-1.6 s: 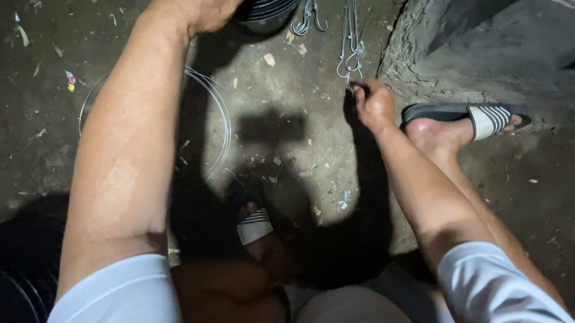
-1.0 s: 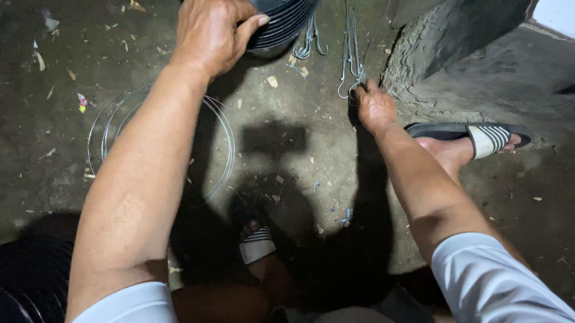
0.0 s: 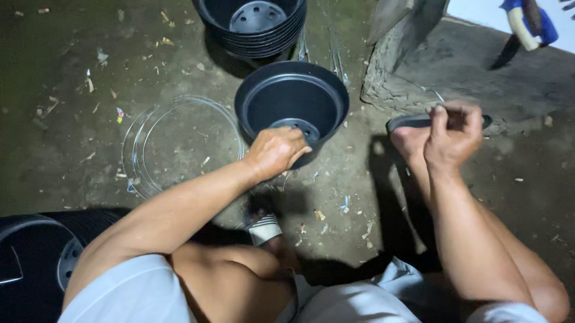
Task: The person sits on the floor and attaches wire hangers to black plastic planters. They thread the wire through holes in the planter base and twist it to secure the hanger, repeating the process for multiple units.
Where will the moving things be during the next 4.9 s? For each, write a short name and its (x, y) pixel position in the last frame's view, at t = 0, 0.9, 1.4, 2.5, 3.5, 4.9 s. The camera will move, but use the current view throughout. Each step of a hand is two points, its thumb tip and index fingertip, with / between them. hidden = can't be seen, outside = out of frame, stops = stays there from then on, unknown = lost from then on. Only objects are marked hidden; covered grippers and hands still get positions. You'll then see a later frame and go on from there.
black plastic planter: (292, 109) (279, 163) stops
wire hanger with hook: (438, 95) (360, 123) (379, 133) (270, 104) (306, 116) (331, 143)
left hand: (308, 152)/(300, 149) (379, 148)/(386, 155) (378, 171)/(372, 160) (236, 57)/(250, 53) (311, 119)/(319, 117) (339, 156)/(338, 148)
right hand: (440, 108)/(448, 110) (385, 187)/(395, 178) (369, 173)/(367, 165) (327, 207)/(320, 213) (350, 156)/(343, 135) (353, 139)/(350, 133)

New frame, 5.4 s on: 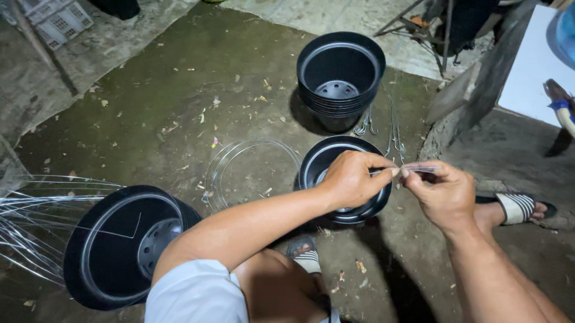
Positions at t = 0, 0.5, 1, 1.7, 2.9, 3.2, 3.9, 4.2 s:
wire hanger with hook: (388, 170) (379, 174) (426, 227) hidden hidden (382, 169) (411, 184) (397, 192)
left hand: (393, 173)/(393, 169) (392, 174)/(392, 170) (366, 194)/(367, 189) (410, 245)/(419, 220) (402, 216)/(403, 204) (363, 172)/(367, 166) (398, 182)/(396, 167) (399, 167)/(402, 163)
right hand: (406, 172)/(406, 167) (411, 161)/(416, 159) (532, 221)/(530, 220) (492, 207)/(492, 204) (459, 194)/(461, 188) (460, 194)/(463, 187) (415, 204)/(411, 198) (402, 207)/(397, 200)

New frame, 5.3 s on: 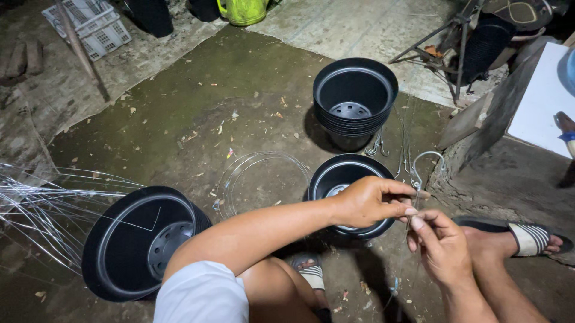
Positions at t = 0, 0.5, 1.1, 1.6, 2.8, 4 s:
wire hanger with hook: (411, 224) (411, 237) (399, 223) (398, 209) (377, 181) (373, 181)
left hand: (409, 210)/(422, 198) (405, 207)/(418, 197) (397, 186)/(406, 181) (382, 166)/(390, 158) (352, 129)/(350, 131) (348, 132)/(342, 130)
right hand: (417, 224)/(414, 220) (420, 225)/(411, 226) (417, 218)/(414, 213) (408, 247)/(406, 246) (449, 289)/(449, 280) (480, 269)/(481, 267)

